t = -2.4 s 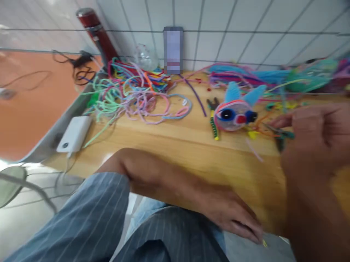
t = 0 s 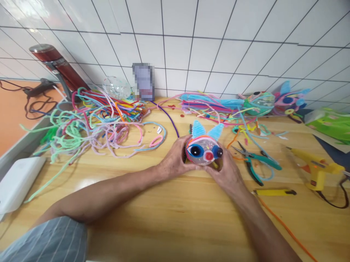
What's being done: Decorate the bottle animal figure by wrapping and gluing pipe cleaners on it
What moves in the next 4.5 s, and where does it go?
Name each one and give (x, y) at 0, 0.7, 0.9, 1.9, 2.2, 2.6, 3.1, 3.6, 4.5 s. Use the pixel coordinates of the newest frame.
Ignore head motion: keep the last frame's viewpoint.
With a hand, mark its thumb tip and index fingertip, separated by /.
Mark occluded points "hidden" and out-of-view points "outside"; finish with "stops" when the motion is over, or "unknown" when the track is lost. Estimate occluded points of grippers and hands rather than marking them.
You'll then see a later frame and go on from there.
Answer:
right hand: (203, 163)/(213, 144) (205, 163)/(219, 142) (203, 162)/(217, 141) (204, 163)/(212, 144) (203, 163)/(212, 143) (203, 164)/(214, 140) (223, 157)/(223, 142) (228, 152)/(226, 153) (349, 136)/(336, 134)

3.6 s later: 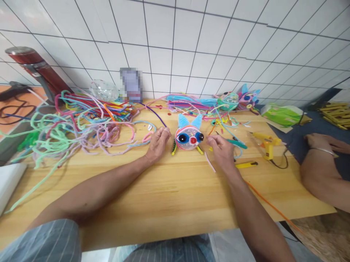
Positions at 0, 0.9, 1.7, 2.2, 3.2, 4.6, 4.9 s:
short light blue pipe cleaner: hidden hidden hidden hidden (199, 164) (205, 163) (207, 167)
left hand: (170, 125)/(166, 139) (172, 130)/(173, 138) (173, 131)/(174, 138) (171, 131)/(173, 137) (198, 159)/(191, 163) (192, 162)/(191, 165) (193, 164)/(188, 168)
right hand: (208, 138)/(207, 140) (275, 116)/(270, 116) (242, 123)/(239, 123) (259, 115)/(255, 116) (193, 174)/(198, 174) (218, 170)/(212, 169) (220, 173)/(214, 172)

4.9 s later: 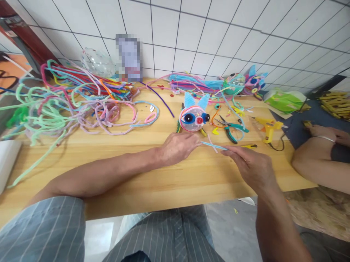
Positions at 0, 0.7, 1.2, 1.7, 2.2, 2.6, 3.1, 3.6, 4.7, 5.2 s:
short light blue pipe cleaner: (213, 146) (207, 145) (208, 145) (204, 147) (205, 143) (207, 140) (212, 119) (199, 109) (196, 111) (195, 111)
left hand: (199, 143)/(193, 148) (206, 150)/(204, 145) (201, 147)/(198, 150) (201, 149)/(199, 151) (198, 145)/(201, 143) (198, 143)/(202, 141) (200, 127)/(197, 114) (180, 108)/(181, 105) (187, 111)/(187, 110) (188, 111)/(186, 111)
right hand: (226, 151)/(220, 151) (218, 150)/(215, 150) (221, 147)/(219, 146) (207, 148)/(203, 145) (213, 145)/(210, 145) (217, 143)/(215, 143) (226, 119)/(226, 120) (211, 106)/(213, 109) (206, 110)/(207, 111) (208, 111)/(205, 113)

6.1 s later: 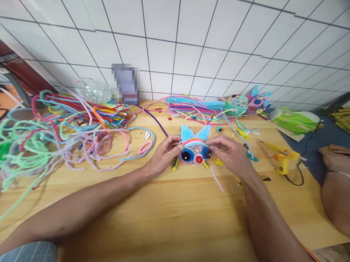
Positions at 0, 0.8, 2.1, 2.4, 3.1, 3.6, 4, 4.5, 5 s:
short light blue pipe cleaner: (195, 143) (195, 144) (196, 144) (196, 144) (231, 181) (221, 182) stops
right hand: (210, 146)/(206, 146) (208, 147)/(206, 147) (209, 148)/(209, 150) (209, 148)/(208, 149) (240, 192)/(239, 190) (229, 190)/(226, 190) stops

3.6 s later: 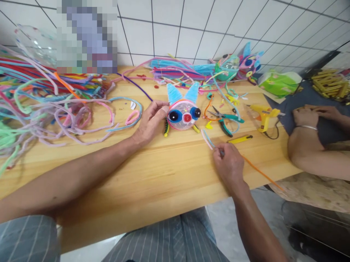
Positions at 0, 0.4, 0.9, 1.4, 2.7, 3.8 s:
short light blue pipe cleaner: (211, 144) (210, 144) (210, 145) (209, 143) (213, 150) (198, 157)
left hand: (168, 107)/(169, 107) (170, 107)/(169, 108) (170, 107)/(169, 108) (170, 108)/(169, 107) (200, 178)/(208, 173) (191, 160)/(187, 165)
right hand: (218, 149)/(216, 149) (216, 150)/(215, 151) (216, 150)/(215, 151) (216, 150)/(214, 150) (222, 157)/(219, 159) (209, 162)/(208, 158)

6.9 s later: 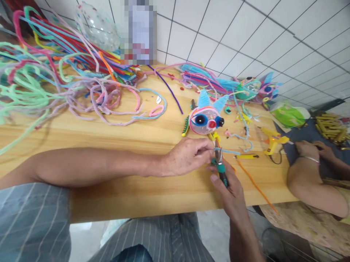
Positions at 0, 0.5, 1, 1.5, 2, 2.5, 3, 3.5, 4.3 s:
short light blue pipe cleaner: (217, 150) (212, 154) (212, 155) (210, 156) (211, 157) (202, 160) (203, 163) (215, 162) (219, 161)
teal-handled pliers: (220, 166) (217, 164) (216, 164) (215, 165) (239, 158) (235, 148) (231, 136) stops
left hand: (208, 153)/(209, 158) (206, 155)/(206, 162) (205, 155)/(206, 162) (204, 156)/(205, 162) (206, 158)/(204, 164) (214, 155)/(208, 159) (223, 159)/(210, 167) (218, 166)/(210, 170) (223, 163)/(213, 167)
right hand: (211, 174)/(207, 168) (209, 171)/(207, 169) (208, 170)/(207, 171) (208, 168)/(207, 170) (229, 159)/(227, 163) unknown

